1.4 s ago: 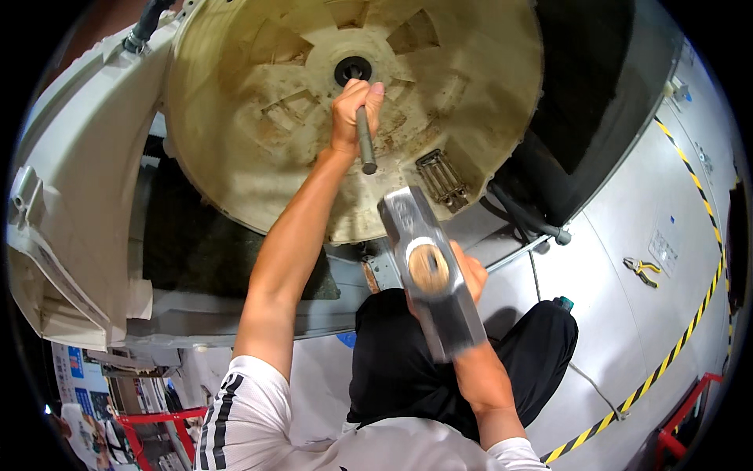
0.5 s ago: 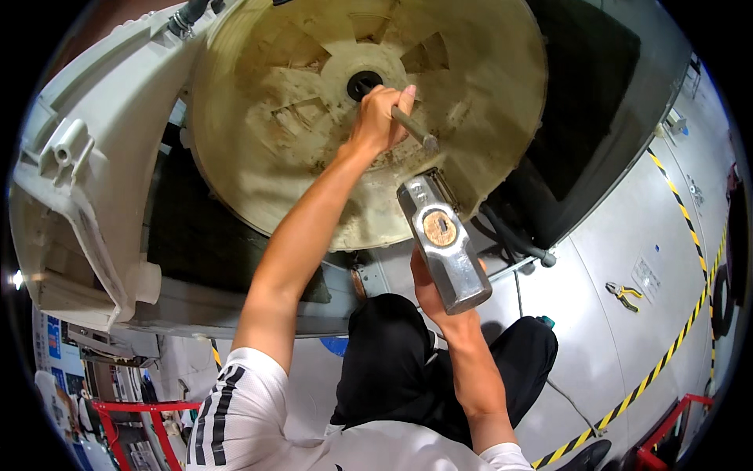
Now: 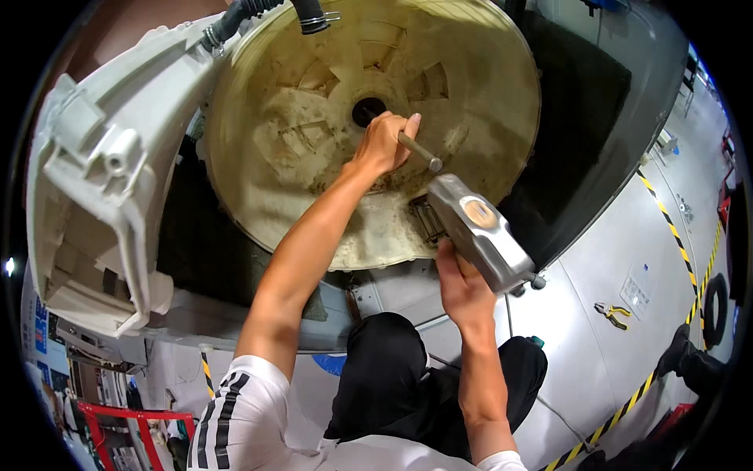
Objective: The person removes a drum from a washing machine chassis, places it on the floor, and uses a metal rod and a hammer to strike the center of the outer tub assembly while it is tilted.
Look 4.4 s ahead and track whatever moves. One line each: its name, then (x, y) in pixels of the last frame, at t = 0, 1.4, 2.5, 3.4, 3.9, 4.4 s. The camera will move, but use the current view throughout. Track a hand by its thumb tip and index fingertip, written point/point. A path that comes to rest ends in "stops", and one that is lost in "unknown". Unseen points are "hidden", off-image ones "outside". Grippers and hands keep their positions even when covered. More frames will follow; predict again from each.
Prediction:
steel sledge hammer with wooden handle: (476, 233) (494, 255) (434, 267) (452, 267) (452, 227) (477, 234)
long metal rod: (401, 138) (407, 148) (384, 154) (402, 149) (401, 135) (408, 141)
left hand: (419, 116)/(403, 137) (423, 131)/(405, 143) (402, 126)/(388, 141) (420, 125)/(403, 140) (419, 112)/(402, 130) (423, 122)/(405, 139)
right hand: (442, 242)/(449, 229) (455, 254)/(457, 247) (413, 268)/(425, 260) (422, 270)/(424, 266) (424, 246)/(432, 234) (439, 246)/(444, 236)

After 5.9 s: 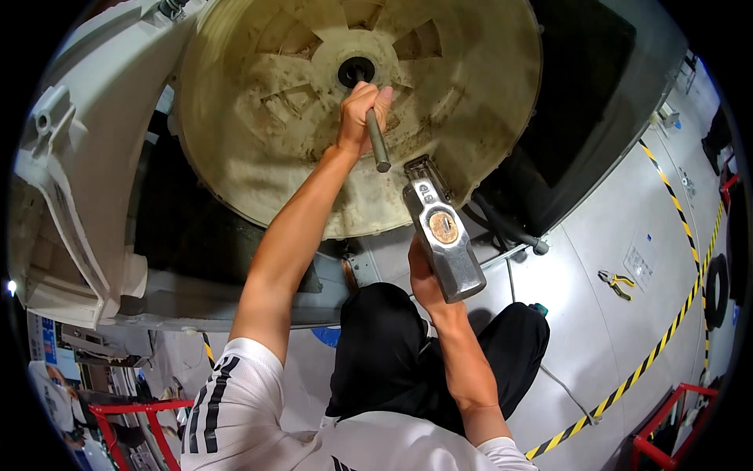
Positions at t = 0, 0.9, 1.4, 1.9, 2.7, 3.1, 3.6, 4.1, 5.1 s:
steel sledge hammer with wooden handle: (445, 239) (455, 236) (485, 205) (499, 196) (468, 201) (488, 243) (420, 193) (444, 203) (507, 229)
long metal rod: (371, 119) (389, 116) (399, 105) (399, 104) (390, 116) (390, 114) (382, 110) (382, 103) (394, 102)
left hand: (391, 90)/(377, 107) (406, 91)/(388, 109) (416, 86)/(397, 105) (416, 86)/(398, 103) (409, 97)/(393, 110) (409, 92)/(391, 106) (398, 90)/(384, 106) (395, 75)/(382, 95) (410, 82)/(393, 101)
right hand: (407, 250)/(416, 235) (413, 247)/(419, 230) (441, 213)/(446, 201) (455, 204)/(461, 199) (433, 218)/(439, 206) (431, 244)/(436, 223) (407, 227)/(412, 209) (411, 228)/(425, 202) (447, 217)/(444, 226)

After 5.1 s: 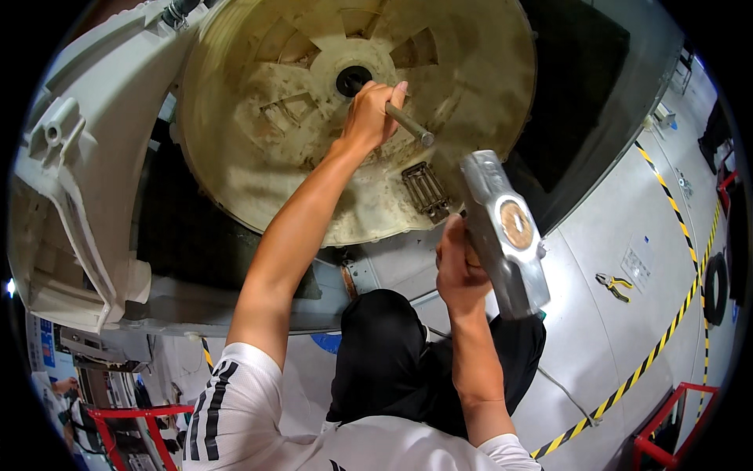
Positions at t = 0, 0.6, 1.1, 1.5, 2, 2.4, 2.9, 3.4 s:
steel sledge hammer with wooden handle: (502, 233) (476, 206) (469, 213) (459, 220) (485, 246) (490, 256) (527, 295) (584, 432)
long metal rod: (389, 110) (393, 117) (388, 119) (382, 127) (398, 135) (391, 139) (372, 125) (454, 285)
left hand: (405, 90)/(389, 109) (407, 97)/(390, 114) (407, 98)/(389, 112) (401, 98)/(384, 111) (419, 112)/(400, 127) (415, 116)/(397, 130) (389, 93)/(381, 109) (499, 251)/(461, 276)
right hand: (442, 223)/(440, 232) (439, 217)/(442, 205) (429, 225)/(437, 211) (426, 229)/(433, 219) (441, 249)/(442, 251) (449, 257)/(449, 261) (482, 292)/(482, 302) (538, 452)/(547, 462)

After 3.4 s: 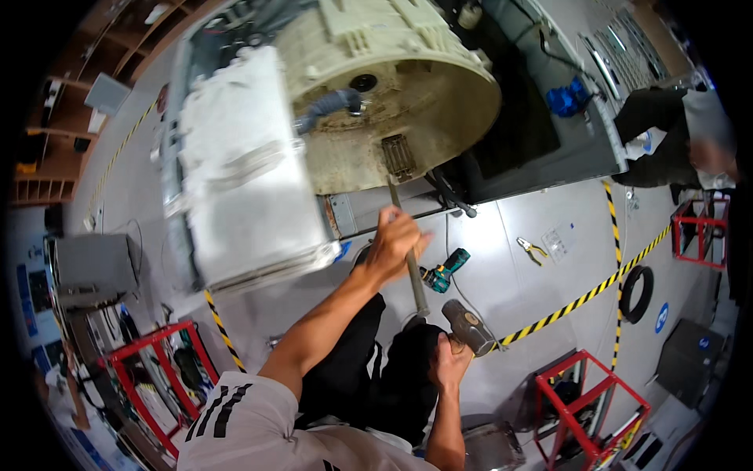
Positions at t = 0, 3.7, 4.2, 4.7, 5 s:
steel sledge hammer with wooden handle: (466, 331) hidden hidden (170, 320) (163, 335)
long metal rod: (408, 250) (226, 54) (211, 77) (161, 128) (179, 168)
left hand: (429, 239)/(412, 247) (244, 52)/(228, 58) (222, 72)/(208, 81) (172, 137)/(162, 135) (178, 182)/(173, 170)

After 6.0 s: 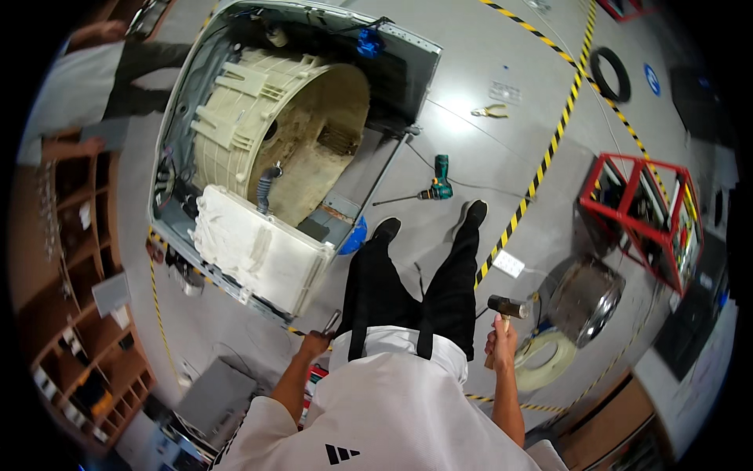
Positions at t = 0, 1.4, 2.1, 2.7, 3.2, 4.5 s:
steel sledge hammer with wooden handle: (505, 312) (562, 210) (545, 207) (451, 161) (394, 143) (387, 144)
long metal rod: (325, 332) (423, 243) (418, 240) (357, 178) (345, 171) (294, 147)
left hand: (332, 332)/(324, 343) (432, 221)/(424, 242) (431, 219)/(422, 242) (365, 164)/(360, 176) (350, 152)/(344, 165) (294, 129)/(295, 141)
right hand: (499, 316)/(496, 328) (554, 220)/(562, 229) (538, 217)/(546, 226) (451, 176)/(449, 170) (393, 157)/(393, 155) (379, 164)/(378, 161)

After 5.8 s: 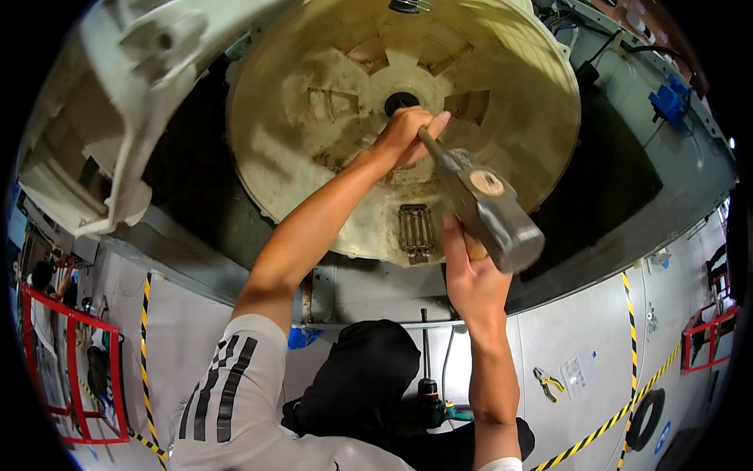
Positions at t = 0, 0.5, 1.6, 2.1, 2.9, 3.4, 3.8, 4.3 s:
steel sledge hammer with wooden handle: (488, 212) (494, 268) (420, 302) (402, 286) (435, 288) (467, 306) (476, 240) (480, 282)
long metal rod: (422, 133) (422, 162) (404, 170) (399, 173) (408, 165) (427, 139) (417, 140) (422, 166)
left hand: (447, 119)/(424, 137) (446, 155)/(426, 160) (428, 162)/(411, 161) (424, 169)/(407, 168) (433, 151)/(413, 158) (453, 124)/(432, 140) (440, 123)/(422, 137) (448, 154)/(424, 162)
right hand: (451, 229)/(454, 221) (448, 268)/(451, 260) (402, 296)/(403, 296) (386, 289)/(398, 280) (405, 290)/(415, 279) (431, 295)/(441, 282) (438, 250)/(444, 239) (437, 277)/(441, 267)

